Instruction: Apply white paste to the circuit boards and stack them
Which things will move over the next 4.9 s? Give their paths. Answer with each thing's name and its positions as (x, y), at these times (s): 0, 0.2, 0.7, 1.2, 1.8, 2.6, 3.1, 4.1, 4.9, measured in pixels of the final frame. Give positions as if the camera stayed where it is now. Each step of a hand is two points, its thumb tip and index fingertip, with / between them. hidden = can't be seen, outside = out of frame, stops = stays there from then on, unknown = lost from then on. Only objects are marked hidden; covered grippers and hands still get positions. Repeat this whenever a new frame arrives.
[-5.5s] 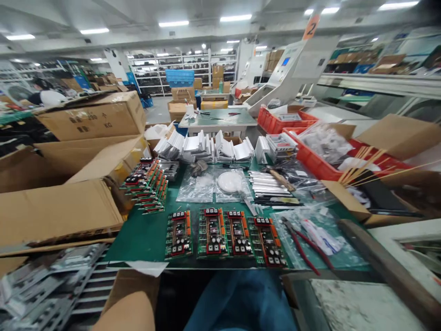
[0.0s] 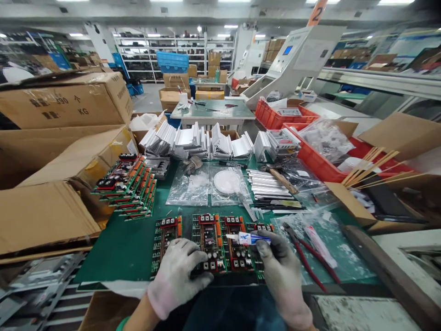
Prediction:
white and blue paste tube: (248, 238) (233, 242) (223, 252) (222, 250) (233, 249) (233, 253) (222, 247) (237, 258) (252, 267)
green circuit board with orange connectors: (209, 242) (208, 248) (209, 255) (209, 255) (211, 255) (213, 255) (209, 255) (213, 250) (210, 250)
left hand: (205, 268)/(204, 260) (209, 274)/(207, 271) (216, 270)/(208, 242) (216, 268)/(214, 236) (220, 273)/(215, 236) (224, 281)/(216, 236) (226, 283)/(212, 240) (226, 297)/(218, 249) (223, 288)/(216, 253)
right hand: (257, 240)/(255, 234) (242, 248)/(238, 239) (235, 261)/(225, 256) (233, 260)/(225, 256) (242, 258)/(238, 251) (242, 262)/(237, 254) (228, 249)/(224, 246) (244, 260)/(238, 254) (262, 270)/(257, 258)

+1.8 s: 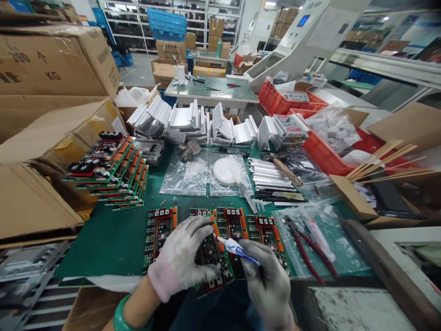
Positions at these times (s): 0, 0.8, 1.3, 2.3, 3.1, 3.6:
white and blue paste tube: (236, 248) (236, 253) (224, 246) (239, 257) (254, 264) (250, 279)
left hand: (219, 269)/(214, 231) (223, 279)/(215, 230) (225, 280)/(211, 234) (226, 299)/(216, 244) (222, 286)/(215, 249) (215, 281)/(212, 274)
right hand: (245, 256)/(241, 249) (245, 260)/(239, 253) (230, 247)/(225, 243) (246, 259)/(240, 251) (264, 268)/(259, 255) (261, 281)/(256, 275)

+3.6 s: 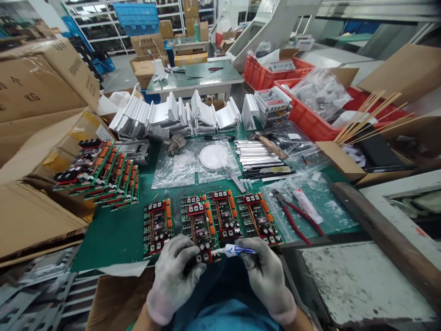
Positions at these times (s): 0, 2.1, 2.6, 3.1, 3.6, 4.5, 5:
white and blue paste tube: (234, 250) hidden (257, 211) stops
green circuit board with orange connectors: (199, 229) (153, 180) (153, 180) (153, 180) (153, 182) (157, 188) (156, 188)
yellow-green flat blade tool: (277, 169) (277, 169) (277, 169) (277, 169) (268, 169) hidden hidden
left hand: (200, 256)/(198, 251) (148, 220)/(148, 212) (158, 210)/(158, 208) (151, 198)/(153, 189) (153, 199)/(157, 191) stops

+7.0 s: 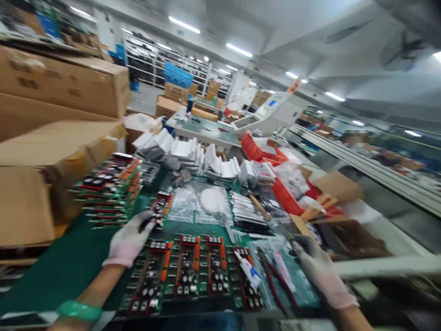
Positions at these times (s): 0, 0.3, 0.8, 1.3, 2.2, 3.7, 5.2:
white and blue paste tube: (249, 270) (249, 270) (249, 270) (249, 270) (252, 271) (193, 312) (136, 293)
green circuit board with orange connectors: (150, 278) (150, 278) (150, 278) (152, 271) (143, 295) outside (123, 313)
right hand: (292, 243)/(290, 241) (309, 269)/(303, 263) (316, 278)/(310, 272) (290, 281)/(284, 278) (259, 274)/(256, 270) (204, 319)/(196, 313) (147, 295)/(139, 294)

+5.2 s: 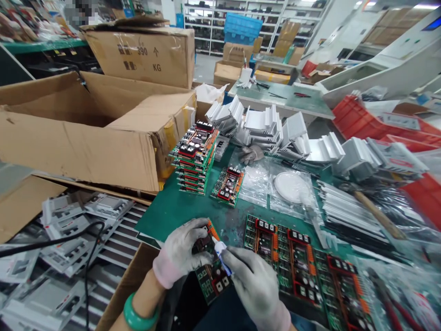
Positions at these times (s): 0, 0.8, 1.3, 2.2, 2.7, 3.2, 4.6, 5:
white and blue paste tube: (223, 255) (226, 253) (223, 253) (229, 251) (233, 257) (231, 250) (259, 292) hidden
green circuit board with orange connectors: (210, 264) (212, 264) (212, 264) (213, 262) (217, 259) (215, 256) (219, 256) (235, 212)
left hand: (214, 259)/(207, 236) (212, 267)/(211, 237) (214, 274)/(211, 237) (213, 272)/(211, 237) (225, 302)/(217, 250) (228, 306)/(212, 254) (213, 293)/(212, 281) (229, 246)/(229, 237)
right hand: (236, 263)/(224, 255) (237, 258)/(226, 252) (233, 258)/(224, 250) (240, 261)/(232, 254) (246, 259)/(237, 255) (242, 250)/(235, 247) (272, 296)/(260, 284) unknown

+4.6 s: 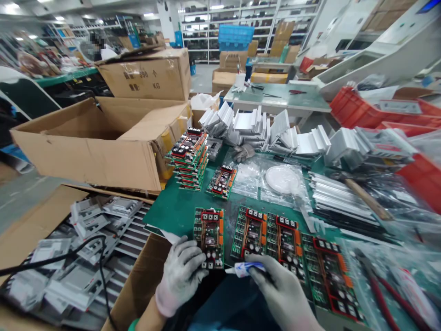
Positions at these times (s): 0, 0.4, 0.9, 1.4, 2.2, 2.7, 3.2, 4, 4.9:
white and blue paste tube: (246, 268) hidden hidden hidden (340, 226) (341, 254) (311, 265) (347, 296) (341, 292)
green circuit board with orange connectors: (209, 237) (219, 200) (275, 247) (292, 261) (291, 262) (224, 173) stops
green circuit board with orange connectors: (250, 234) (250, 234) (250, 234) (250, 234) (250, 234) (250, 234) (253, 234) (303, 301) (297, 295)
left hand: (204, 265)/(204, 257) (214, 226)/(215, 220) (271, 297)/(265, 269) (288, 311)/(285, 292) (275, 288)/(278, 288) (217, 181)/(217, 179) (251, 211)/(253, 207) (293, 285)/(288, 273) (280, 274)/(287, 268)

